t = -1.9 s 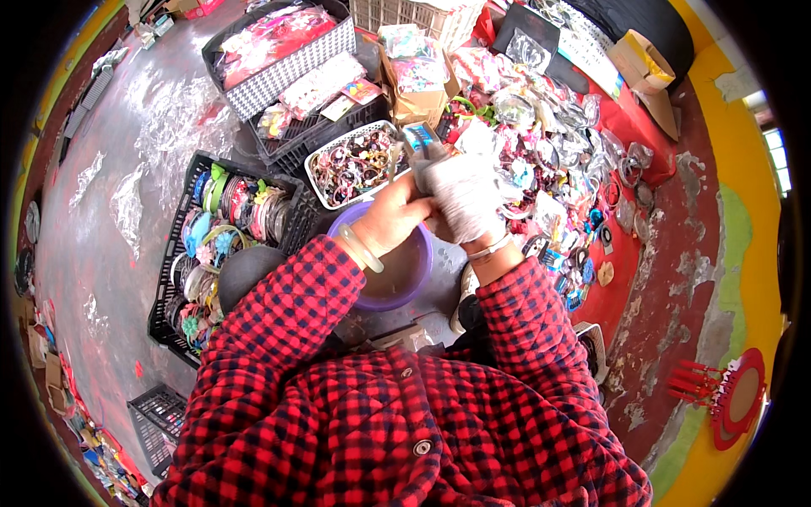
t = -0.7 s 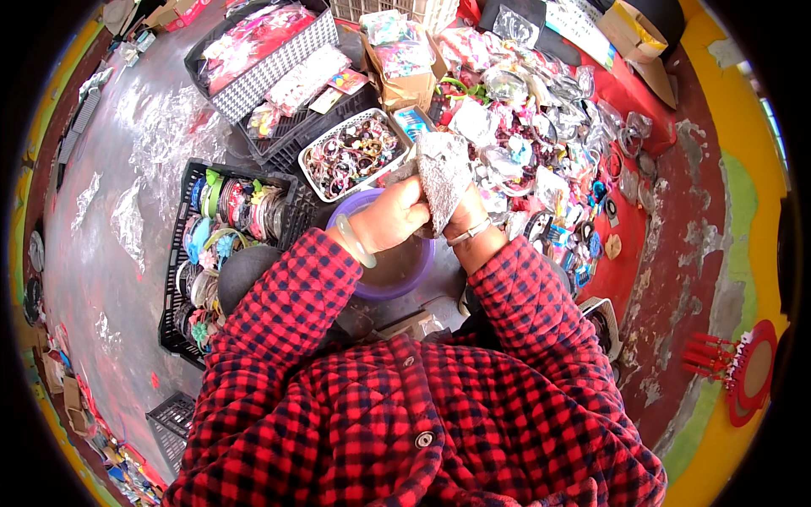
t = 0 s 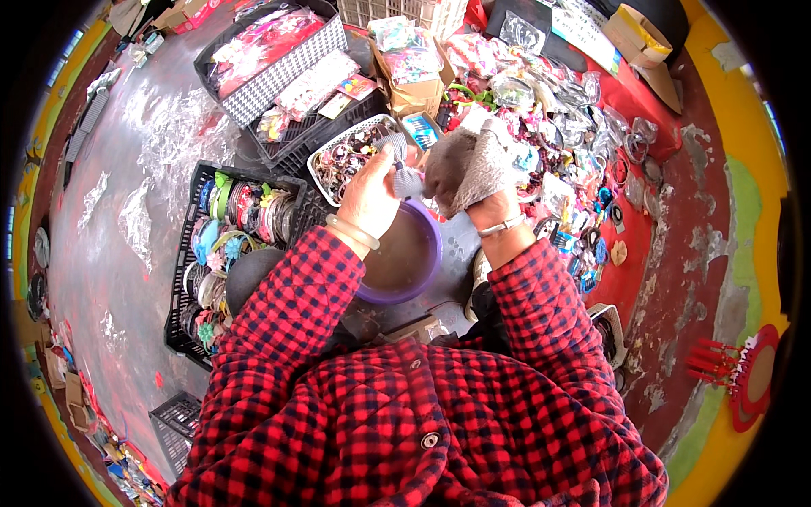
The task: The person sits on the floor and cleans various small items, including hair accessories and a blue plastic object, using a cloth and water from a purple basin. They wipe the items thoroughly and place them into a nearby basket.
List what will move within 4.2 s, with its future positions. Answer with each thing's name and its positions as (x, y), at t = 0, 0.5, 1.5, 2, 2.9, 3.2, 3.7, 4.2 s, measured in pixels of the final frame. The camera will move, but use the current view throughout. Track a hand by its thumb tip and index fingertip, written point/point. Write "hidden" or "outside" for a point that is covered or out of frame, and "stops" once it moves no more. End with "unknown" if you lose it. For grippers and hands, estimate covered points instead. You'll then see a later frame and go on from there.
headband with grey striped bow: (404, 169) (408, 160) (401, 155) (402, 167) (408, 166) (402, 158) (379, 149) (409, 171)
grey-brown cleaning cloth: (470, 167) (424, 196) (436, 195) (435, 209) (425, 204) (425, 199) (440, 188) (443, 152)
left hand: (386, 149)/(412, 151) (394, 152)/(417, 155) (398, 154)/(423, 154) (380, 141)/(409, 144) (396, 147)/(427, 152) (404, 154)/(432, 158) (352, 128)/(378, 131) (437, 192)/(443, 172)
right hand: (488, 126)/(458, 138) (412, 188)/(407, 173) (412, 191)/(406, 172) (414, 199)/(404, 188) (415, 193)/(409, 178) (414, 182)/(411, 167) (457, 166)/(444, 155) (458, 173)/(440, 151)

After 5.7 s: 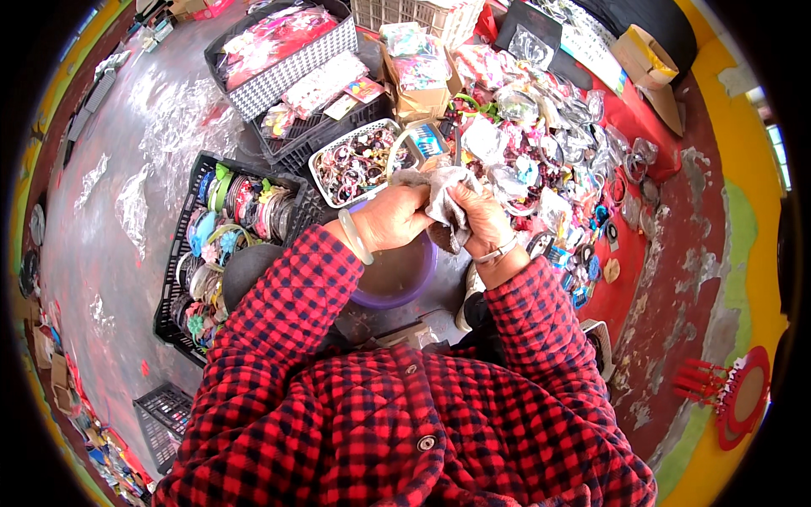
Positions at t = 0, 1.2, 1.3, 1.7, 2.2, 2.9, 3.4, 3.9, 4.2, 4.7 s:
headband with grey striped bow: (404, 155) (423, 165) (422, 162) (425, 157) (419, 164) (421, 162) (424, 174) (439, 212) (437, 168) (455, 210)
grey-brown cleaning cloth: (442, 199) (453, 177) (444, 184) (447, 184) (455, 183) (466, 175) (453, 190) (452, 185) (452, 195) (462, 183)
left hand: (436, 217)/(445, 201) (435, 200)/(442, 198) (434, 205)/(445, 198) (436, 206)/(446, 197) (441, 215)/(447, 203) (432, 191)/(439, 179) (443, 220)/(457, 199) (448, 227)/(461, 213) (442, 213)/(453, 202) (445, 233)/(449, 231)
right hand: (453, 184)/(443, 172) (458, 177)/(459, 158) (446, 186)/(448, 163) (448, 185)/(450, 162) (454, 179)/(467, 161) (479, 167)/(471, 148) (454, 179)/(449, 165) (463, 171)/(457, 163) (459, 179)/(447, 170) (478, 163)/(466, 159)

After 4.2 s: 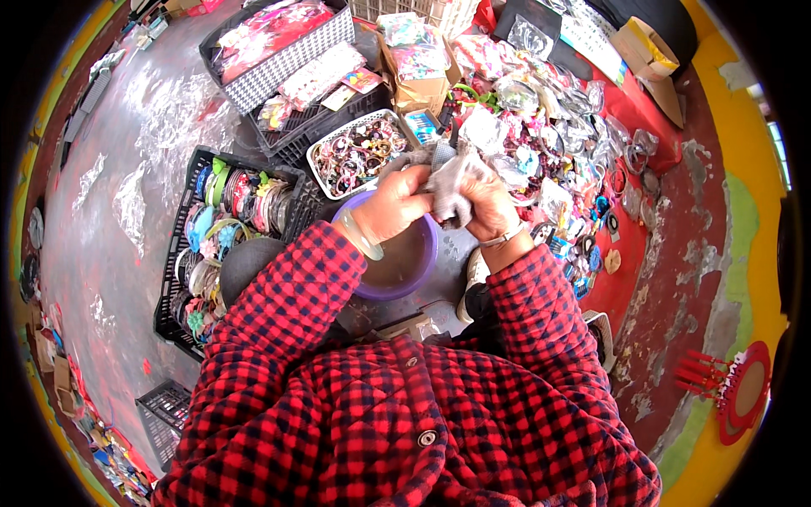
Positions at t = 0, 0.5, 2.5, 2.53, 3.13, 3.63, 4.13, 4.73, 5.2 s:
headband with grey striped bow: (437, 157) (456, 200) (430, 157) (431, 152) (444, 191) (446, 216) (436, 183) (463, 224) (444, 192)
grey-brown cleaning cloth: (452, 185) (463, 173) (437, 190) (435, 192) (453, 173) (471, 185) (461, 183) (481, 184) (516, 165)
left hand: (443, 203)/(454, 192) (446, 224)/(449, 221) (434, 193)/(442, 178) (434, 197)/(444, 180) (438, 211)/(446, 200) (420, 219)/(440, 210) (434, 218)/(436, 211) (424, 238)/(437, 234) (428, 222)/(424, 221)
right hand: (460, 168)/(447, 160) (479, 152)/(467, 148) (442, 180)/(438, 160) (438, 182)/(436, 162) (468, 158)/(459, 151) (498, 150)/(480, 144) (478, 152)/(462, 151) (498, 153)/(486, 149) (536, 145)/(529, 141)

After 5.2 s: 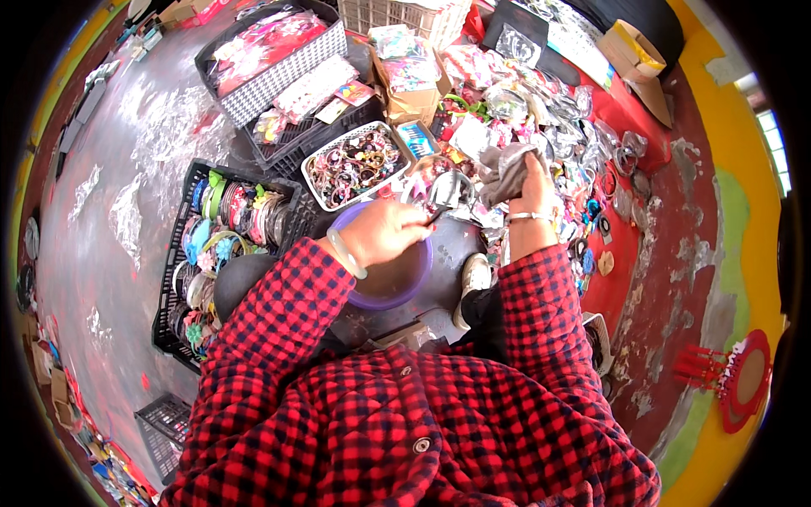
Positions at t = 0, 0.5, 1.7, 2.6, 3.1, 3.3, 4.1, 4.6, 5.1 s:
headband with grey striped bow: (438, 200) (410, 186) (410, 170) (418, 178) (404, 169) (388, 172) (371, 154) (380, 139) (387, 151)
grey-brown cleaning cloth: (507, 172) (481, 162) (429, 198) (434, 195) (470, 184) (455, 183) (422, 199) (404, 211) (412, 189)
left hand: (424, 230)/(420, 230) (419, 190)/(421, 156) (429, 213)/(442, 194) (430, 228)/(445, 215) (409, 182)/(421, 172) (389, 158)/(400, 157) (364, 139)/(381, 135) (357, 131)/(380, 120) (389, 151)/(406, 142)
right hand: (526, 152)/(519, 149) (506, 152)/(501, 139) (432, 191)/(432, 177) (437, 185)/(438, 173) (469, 161)/(470, 153) (455, 168)/(457, 156) (424, 188)/(424, 176) (407, 202)/(408, 194) (419, 188)/(418, 170)

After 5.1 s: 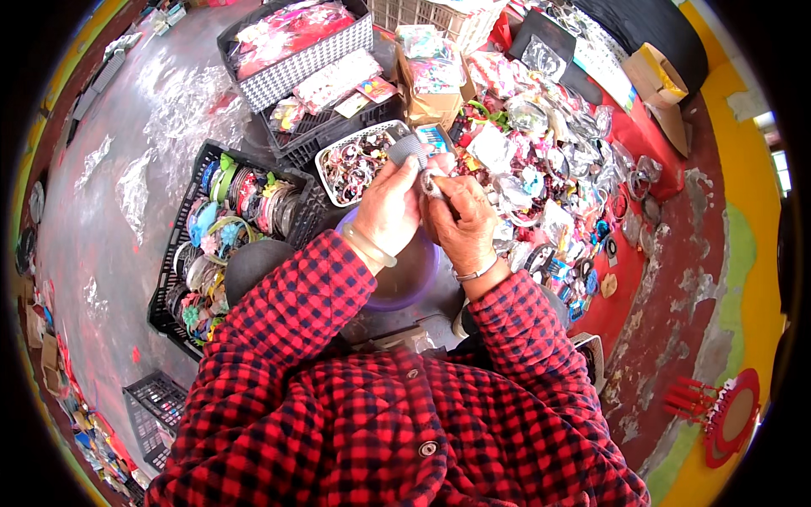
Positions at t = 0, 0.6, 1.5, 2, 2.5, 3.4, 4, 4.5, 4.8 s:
headband with grey striped bow: (409, 155) (432, 173) (432, 180) (430, 179) (403, 167) (391, 158) (393, 153) (429, 187) (441, 205)
grey-brown cleaning cloth: (431, 196) (460, 204) (456, 209) (445, 208) (466, 202) (433, 198) (455, 208) (439, 206) (453, 193)
left hand: (411, 155)/(429, 147) (444, 197)/(455, 172) (452, 236)/(463, 221) (446, 227)/(458, 212) (400, 154)/(419, 155) (388, 141)/(402, 139) (391, 143)/(407, 138) (445, 221)/(457, 194) (442, 230)/(454, 209)
right hand: (437, 196)/(438, 178) (464, 188)/(464, 176) (457, 185)/(461, 177) (451, 190)/(455, 181) (474, 175)/(472, 168) (436, 198)/(431, 178) (473, 175)/(467, 170) (441, 193)/(440, 180) (453, 183)/(453, 174)

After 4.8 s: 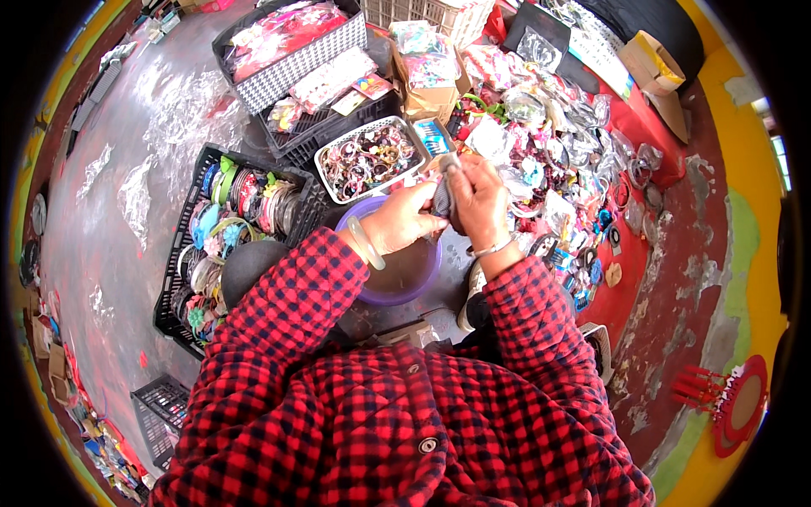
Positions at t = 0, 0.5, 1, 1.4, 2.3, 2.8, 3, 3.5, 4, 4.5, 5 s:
headband with grey striped bow: (440, 196) (428, 180) (409, 172) (394, 156) (388, 149) (411, 159) (396, 145) (201, 194) (215, 239) hidden hidden
grey-brown cleaning cloth: (451, 184) (472, 182) (473, 190) (424, 186) (455, 191) (432, 210) (443, 214) (456, 214) (452, 214) (476, 202) (617, 226)
left hand: (442, 221)/(454, 200) (441, 204)/(452, 184) (417, 168)/(425, 162) (403, 153)/(407, 147) (374, 137)/(388, 133) (405, 146)/(415, 138) (391, 134)/(403, 124) (212, 207)/(211, 193) (243, 244)/(241, 239) (244, 256)/(240, 256) (282, 173)/(283, 165)
right hand: (451, 173)/(451, 164) (472, 163)/(468, 159) (486, 155)/(480, 158) (430, 181)/(435, 161) (454, 168)/(453, 163) (432, 190)/(438, 183) (439, 189)/(441, 178) (452, 188)/(453, 178) (443, 196)/(445, 191) (485, 173)/(484, 166) (659, 212)/(639, 200)

